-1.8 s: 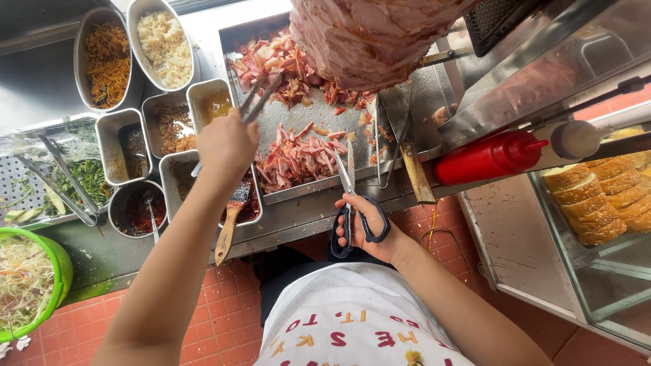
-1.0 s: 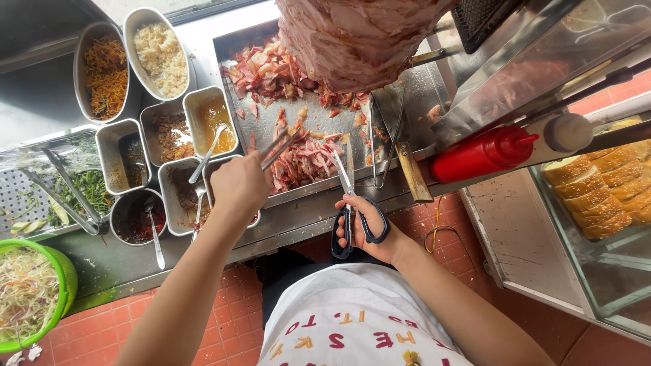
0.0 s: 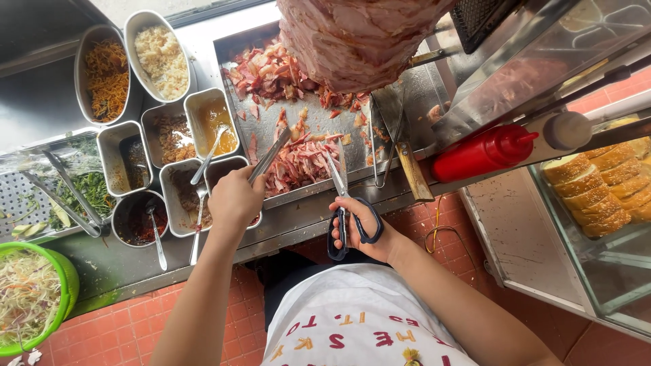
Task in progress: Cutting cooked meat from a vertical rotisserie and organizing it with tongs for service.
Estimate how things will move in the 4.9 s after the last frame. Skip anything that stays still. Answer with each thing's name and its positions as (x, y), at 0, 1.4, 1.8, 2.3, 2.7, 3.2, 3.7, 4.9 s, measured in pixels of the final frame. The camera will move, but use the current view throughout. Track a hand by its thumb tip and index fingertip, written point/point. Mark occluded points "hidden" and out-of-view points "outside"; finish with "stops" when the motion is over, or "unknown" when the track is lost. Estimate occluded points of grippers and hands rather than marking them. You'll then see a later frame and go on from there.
metal tongs: (262, 164) (304, 130) (292, 160) (255, 206) (253, 196) (292, 130) (296, 134) (269, 193)
dark-handled kitchen scissors: (344, 196) (355, 195) (356, 196) (332, 205) (340, 205) (367, 202) (362, 200) (338, 193)
left hand: (264, 177)/(259, 174) (305, 144)/(294, 142) (287, 176)/(286, 169) (240, 225)/(241, 212) (241, 214)/(240, 204) (292, 145)/(280, 138) (292, 148)/(285, 140) (252, 221)/(258, 233)
right hand: (340, 199)/(333, 210) (347, 198)/(344, 209) (346, 200)/(345, 210) (323, 217)/(329, 222) (329, 208)/(337, 220) (357, 205)/(358, 212) (353, 206)/(353, 212) (334, 189)/(330, 204)

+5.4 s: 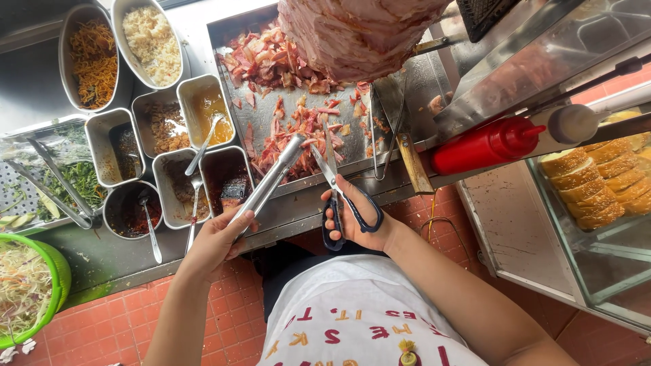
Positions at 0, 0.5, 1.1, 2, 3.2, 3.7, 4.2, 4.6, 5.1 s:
metal tongs: (267, 184) (261, 188) (252, 184) (255, 173) (266, 183) (271, 163) (277, 99) (263, 117) (284, 106)
dark-handled kitchen scissors: (336, 187) (334, 191) (336, 194) (345, 185) (336, 190) (354, 187) (365, 191) (359, 190) (351, 192)
left hand: (249, 212)/(256, 222) (240, 213)/(250, 211) (229, 207)/(233, 219) (246, 199)/(238, 181) (254, 207)/(257, 199) (265, 184)/(256, 166) (268, 114)/(263, 99) (258, 134)/(255, 118) (274, 125)/(263, 110)
right hand: (341, 176)/(326, 201) (338, 182)/(326, 203) (341, 184)/(327, 207) (341, 185)/(337, 200) (329, 192)/(329, 206) (346, 190)/(344, 202) (356, 196)/(353, 204) (350, 194)/(348, 204) (339, 196)/(342, 204)

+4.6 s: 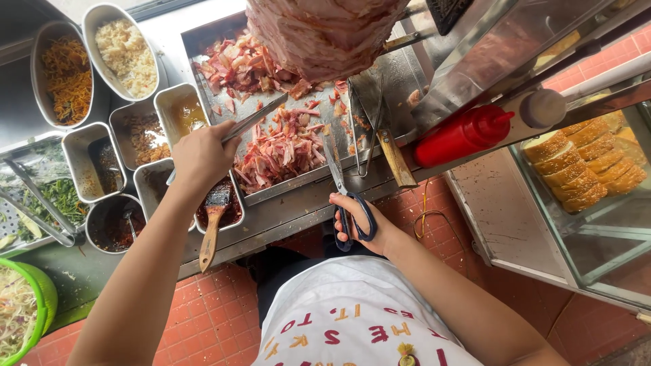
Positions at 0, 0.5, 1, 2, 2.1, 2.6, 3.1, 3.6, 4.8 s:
metal tongs: (244, 124) (264, 111) (258, 121) (239, 188) (236, 186) (245, 192) (229, 202) (213, 184) (253, 182)
dark-handled kitchen scissors: (343, 190) (334, 192) (344, 192) (320, 193) (322, 192) (315, 191) (296, 193) (297, 192) (311, 182)
left hand: (239, 140)/(236, 125) (255, 131)/(244, 117) (251, 136)/(247, 126) (226, 212)/(222, 196) (226, 212)/(226, 201) (230, 217)/(237, 210) (219, 225)/(232, 225) (208, 208)/(206, 195) (248, 203)/(255, 198)
right hand: (333, 195)/(333, 205) (323, 197)/(327, 205) (333, 198)/(337, 206) (313, 199)/(318, 211) (313, 199)/(323, 211) (307, 200)/(314, 208) (289, 199)/(298, 212) (291, 197)/(291, 208) (302, 190)/(304, 193)

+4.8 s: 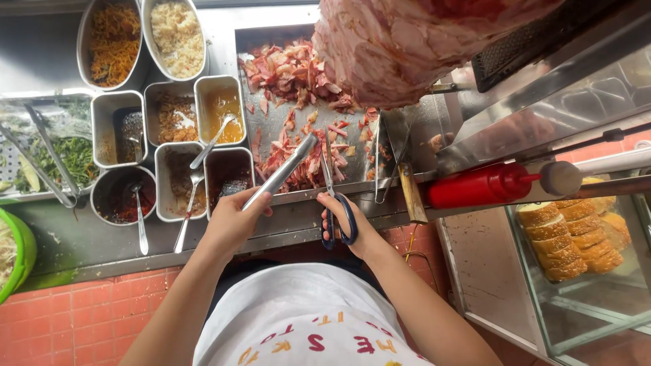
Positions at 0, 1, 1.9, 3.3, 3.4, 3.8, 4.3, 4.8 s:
metal tongs: (278, 177) (264, 197) (241, 187) (269, 154) (275, 144) (273, 116) (266, 97) (253, 141)
dark-handled kitchen scissors: (331, 191) (323, 196) (322, 200) (358, 212) (361, 214) (371, 221) (362, 220) (353, 214)
left hand: (269, 196)/(274, 193) (255, 217)/(258, 208) (225, 206)/(230, 200) (259, 178)/(246, 166) (265, 165)/(252, 156) (267, 148)/(268, 149) (265, 116)/(256, 109) (250, 159)/(241, 140)
right hand: (322, 196)/(320, 200) (319, 194)/(315, 210) (321, 194)/(312, 210) (339, 224)/(346, 218) (345, 226)/(353, 218) (357, 233)/(362, 226) (350, 233)/(355, 224) (343, 227)/(347, 219)

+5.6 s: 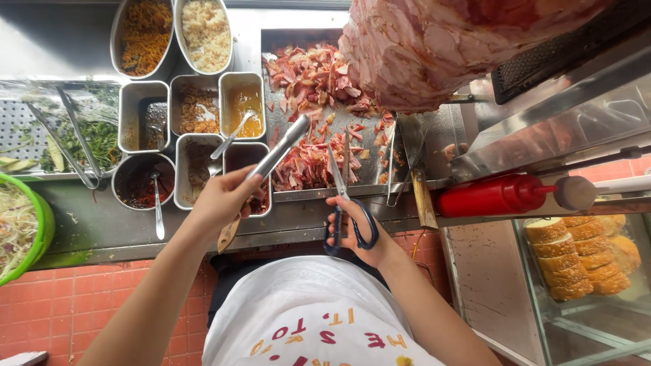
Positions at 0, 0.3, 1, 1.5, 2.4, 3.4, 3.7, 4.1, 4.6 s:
metal tongs: (272, 158) (281, 190) (274, 189) (274, 190) (262, 155) (269, 136) (261, 141) (261, 144) (256, 150)
dark-handled kitchen scissors: (344, 196) (322, 187) (325, 194) (323, 191) (334, 194) (342, 194) (336, 193) (316, 186) (319, 192)
left hand: (259, 179)/(263, 168) (267, 209)/(275, 201) (264, 210)/(267, 200) (265, 211)/(269, 202) (259, 174)/(255, 165) (268, 147)/(263, 141) (258, 154)/(256, 140) (263, 156)/(258, 147) (252, 166)/(249, 153)
right hand: (340, 200)/(328, 204) (318, 189)/(311, 198) (316, 193)/(316, 208) (315, 190)/(316, 207) (323, 196)/(327, 207) (330, 202)/(330, 204) (325, 201)/(327, 204) (305, 193)/(307, 198) (309, 199)/(311, 203)

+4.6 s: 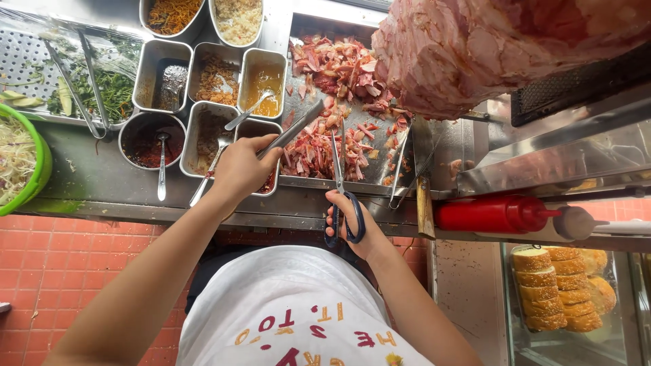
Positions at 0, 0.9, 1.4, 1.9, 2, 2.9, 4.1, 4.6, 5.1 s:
metal tongs: (286, 136) (280, 182) (279, 175) (292, 161) (291, 160) (308, 95) (271, 167) stops
dark-handled kitchen scissors: (340, 188) (323, 184) (334, 187) (353, 194) (353, 195) (371, 202) (340, 192) stops
left hand: (280, 151)/(278, 138) (276, 197)/(273, 180) (273, 196)/(263, 175) (285, 176)/(285, 163) (284, 176)/(282, 162) (294, 101)/(293, 94) (256, 178)/(263, 186) (255, 178)/(263, 181) (255, 178)/(265, 179)
right hand: (329, 193)/(328, 198) (316, 181)/(312, 195) (332, 187)/(324, 199) (349, 196)/(339, 205) (347, 198)/(339, 205) (363, 205)/(356, 210) (329, 193)/(331, 209) stops

